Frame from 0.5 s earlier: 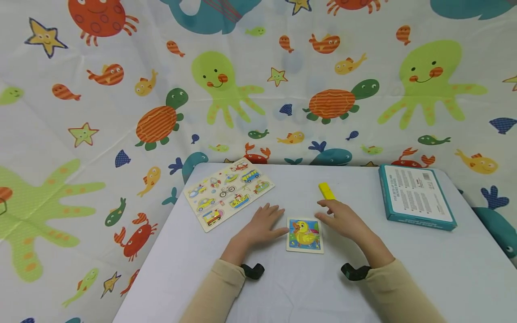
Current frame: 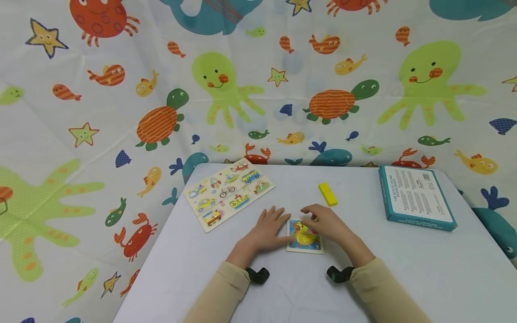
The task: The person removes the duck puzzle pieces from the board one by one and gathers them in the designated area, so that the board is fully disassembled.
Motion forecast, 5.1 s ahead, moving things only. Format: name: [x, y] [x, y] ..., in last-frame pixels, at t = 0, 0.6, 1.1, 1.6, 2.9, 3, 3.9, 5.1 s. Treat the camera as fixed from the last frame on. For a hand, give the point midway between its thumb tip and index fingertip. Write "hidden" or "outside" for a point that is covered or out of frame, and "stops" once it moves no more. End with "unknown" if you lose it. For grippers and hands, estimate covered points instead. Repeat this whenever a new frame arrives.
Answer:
blue corner puzzle piece with orange beak tip: [294, 225] [294, 225] [294, 226] [294, 225] [298, 221] [301, 219] [332, 219] [335, 220]
right hand: [297, 218] [291, 224] [291, 225] [291, 225] [297, 215] [300, 213] [332, 214] [331, 216]

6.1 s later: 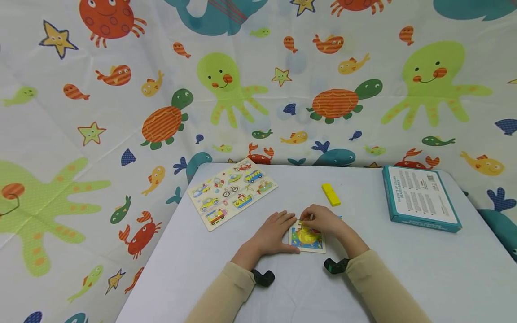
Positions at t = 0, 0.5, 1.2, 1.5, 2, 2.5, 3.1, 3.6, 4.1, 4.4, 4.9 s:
yellow duck head puzzle piece: [305, 226] [305, 226] [305, 225] [305, 225] [306, 223] [320, 215] [348, 217] [353, 220] stops
right hand: [298, 224] [298, 224] [299, 221] [300, 219] [301, 218] [316, 211] [344, 212] [348, 216] [348, 217] [347, 216] [341, 211]

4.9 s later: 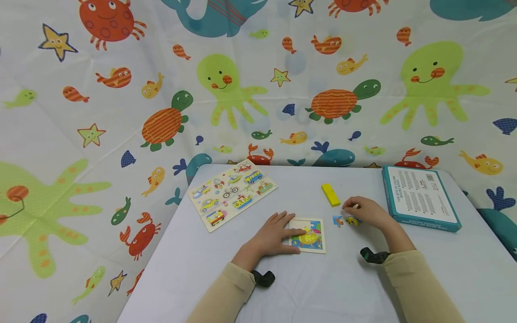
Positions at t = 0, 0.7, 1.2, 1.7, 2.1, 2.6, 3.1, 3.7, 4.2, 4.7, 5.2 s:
blue corner puzzle piece with green and pink patches: [316, 226] [316, 226] [316, 226] [316, 226] [315, 228] [315, 227] [314, 225] [322, 218] [346, 214] [366, 218] [369, 221]
right hand: [340, 211] [317, 217] [310, 225] [309, 228] [308, 227] [308, 226] [310, 221] [318, 214] [343, 208] [362, 213] [365, 217]

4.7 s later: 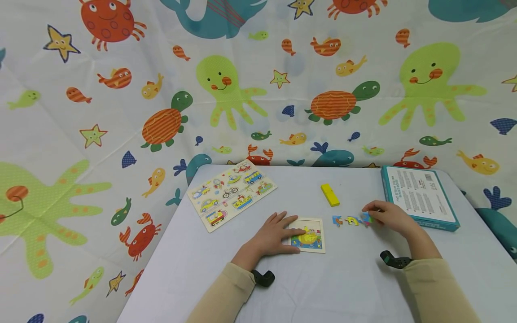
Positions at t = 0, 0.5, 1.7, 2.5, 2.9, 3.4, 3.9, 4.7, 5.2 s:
right hand: [362, 213] [364, 217] [366, 215] [323, 211] [303, 221] [291, 229] stops

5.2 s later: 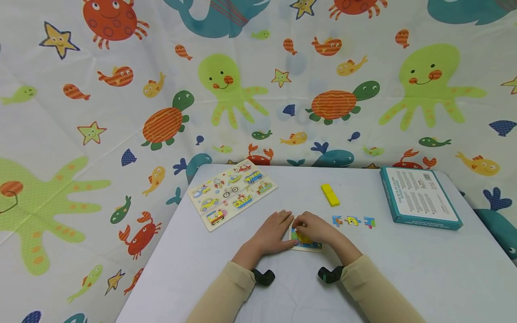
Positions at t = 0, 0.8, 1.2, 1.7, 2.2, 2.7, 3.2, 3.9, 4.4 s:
blue and yellow duck chest puzzle piece: [295, 233] [296, 232] [296, 231] [303, 224] [326, 221] [339, 231] [340, 233] [339, 233] hidden
right hand: [291, 230] [291, 228] [292, 226] [298, 220] [321, 218] [334, 227] [335, 230] [334, 228] [315, 224]

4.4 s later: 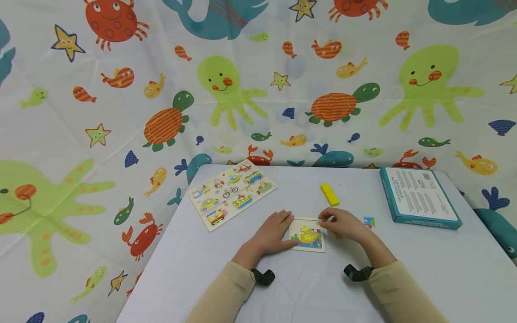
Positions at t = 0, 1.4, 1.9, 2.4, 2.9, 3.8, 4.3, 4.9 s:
yellow duck body puzzle piece: [306, 235] [306, 234] [306, 233] [307, 233] [308, 230] [345, 226] [356, 233] [355, 234]
right hand: [315, 224] [301, 232] [301, 230] [302, 228] [304, 224] [342, 218] [351, 228] [351, 228]

